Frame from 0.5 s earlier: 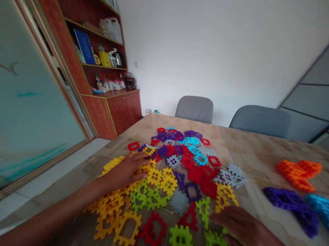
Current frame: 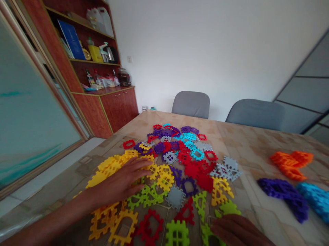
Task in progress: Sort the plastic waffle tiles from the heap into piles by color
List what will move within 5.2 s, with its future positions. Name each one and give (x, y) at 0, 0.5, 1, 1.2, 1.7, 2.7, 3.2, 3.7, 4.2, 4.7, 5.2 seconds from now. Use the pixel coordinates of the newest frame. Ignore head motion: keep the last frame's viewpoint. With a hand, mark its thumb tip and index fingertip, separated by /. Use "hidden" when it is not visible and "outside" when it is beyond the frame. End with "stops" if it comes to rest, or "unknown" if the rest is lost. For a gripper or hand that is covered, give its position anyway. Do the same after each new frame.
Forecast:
lime green square tile with opening: (146, 195) (158, 190) (163, 171) (181, 192) (216, 244) (215, 244) outside (216, 241) outside (220, 240) (214, 244)
left hand: (143, 187)/(154, 177) (156, 193)/(162, 177) (159, 176)/(161, 163) (174, 191)/(181, 178) (202, 244)/(206, 212) outside/(195, 220) outside/(194, 221) outside/(190, 222) outside/(187, 221) outside/(186, 220) outside/(188, 221)

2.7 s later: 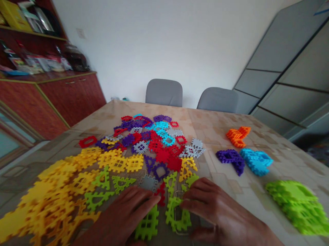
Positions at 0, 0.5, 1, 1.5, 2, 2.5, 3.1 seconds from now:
left hand: outside/(163, 200) outside/(162, 201) (135, 243)/(160, 202) (130, 245)/(158, 202) (130, 244)/(156, 202) stops
right hand: (185, 235)/(183, 215) (197, 227)/(160, 208) (187, 224)/(168, 194) (197, 234)/(175, 197) (185, 231)/(175, 184) (177, 238)/(175, 185) (187, 229)/(167, 186)

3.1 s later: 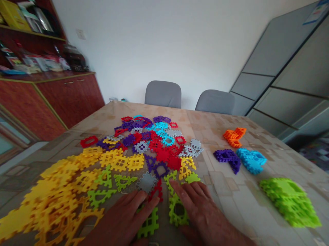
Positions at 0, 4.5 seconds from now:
lime green four-pane window tile: (148, 221) (204, 198)
left hand: (134, 239)/(158, 199) (188, 200)/(209, 177)
right hand: (187, 224)/(167, 183) (305, 175)/(288, 161)

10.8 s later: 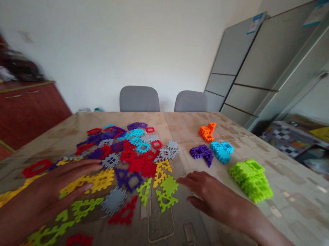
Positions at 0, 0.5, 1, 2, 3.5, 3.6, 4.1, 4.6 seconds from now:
lime green triangle tile: hidden (52, 213) (52, 213) hidden (120, 228) (120, 228) (117, 232) (117, 232)
lime green triangle tile: (166, 201) (166, 201) (166, 201) (166, 201) (166, 201) (161, 207) (156, 215) (151, 217)
left hand: (88, 182)/(100, 168) (52, 182)/(68, 170) (41, 218)/(69, 192) unknown
right hand: (189, 195)/(178, 185) (181, 190)/(161, 183) (179, 180)/(167, 173) (174, 182)/(160, 176) (172, 209)/(161, 195) (173, 211)/(161, 199) (164, 207)/(162, 199) (164, 214)/(149, 211)

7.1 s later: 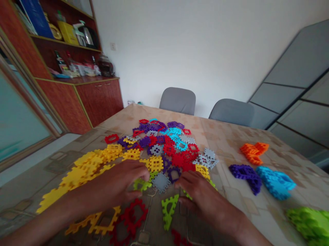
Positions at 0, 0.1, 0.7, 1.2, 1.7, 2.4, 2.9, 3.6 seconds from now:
lime green triangle tile: (142, 184) (151, 192) (163, 201) (168, 195) (163, 201) (168, 197) (173, 214) (173, 217)
left hand: (135, 191)/(143, 185) (142, 196)/(151, 189) (158, 205)/(169, 188) (157, 181)/(160, 183) (160, 184)/(163, 174) (157, 188)/(163, 180) (149, 173)/(156, 169) (140, 186)/(149, 176)
right hand: (180, 201)/(176, 196) (178, 199)/(175, 197) (175, 200)/(173, 202) (179, 189)/(180, 196) (174, 217)/(177, 218) (165, 206)/(175, 200) (185, 207)/(173, 208) (180, 215)/(173, 211)

